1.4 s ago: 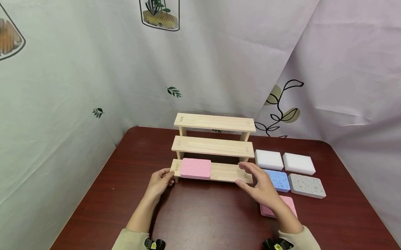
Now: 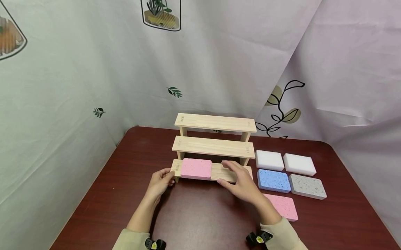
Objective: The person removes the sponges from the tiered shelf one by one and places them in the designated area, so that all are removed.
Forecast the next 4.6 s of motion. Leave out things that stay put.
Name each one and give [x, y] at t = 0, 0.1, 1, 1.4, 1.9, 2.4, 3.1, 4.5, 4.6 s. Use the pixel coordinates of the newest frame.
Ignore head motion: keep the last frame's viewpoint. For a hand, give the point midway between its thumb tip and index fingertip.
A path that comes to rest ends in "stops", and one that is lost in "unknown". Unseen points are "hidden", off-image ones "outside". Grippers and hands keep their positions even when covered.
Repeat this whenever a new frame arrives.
pink rectangular sponge: [196, 168] [196, 168] [196, 168] [196, 168] [197, 169] [197, 169] [202, 171] [225, 175] [228, 175]
right hand: [217, 173] [216, 173] [208, 170] [204, 170] [200, 169] [200, 171] [205, 173] [229, 177] [231, 178]

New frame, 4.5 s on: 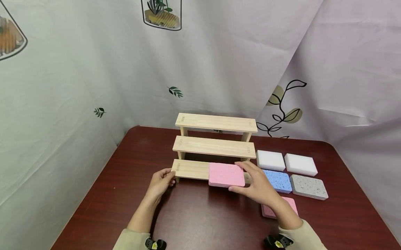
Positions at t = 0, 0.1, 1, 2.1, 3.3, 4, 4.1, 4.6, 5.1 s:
pink rectangular sponge: [226, 175] [229, 176] [244, 180] [264, 186] [281, 195] [290, 197] [292, 197] [297, 199] [304, 202]
right hand: [230, 177] [232, 178] [248, 183] [269, 191] [287, 200] [297, 200] [298, 200] [304, 202] [310, 205]

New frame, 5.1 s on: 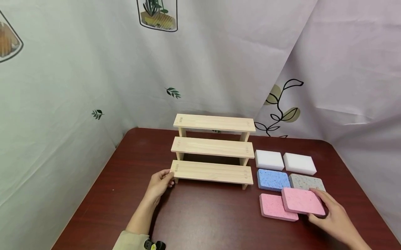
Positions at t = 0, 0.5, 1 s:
pink rectangular sponge: [303, 201] [311, 205] [318, 208]
right hand: [309, 204] [317, 208] [326, 212]

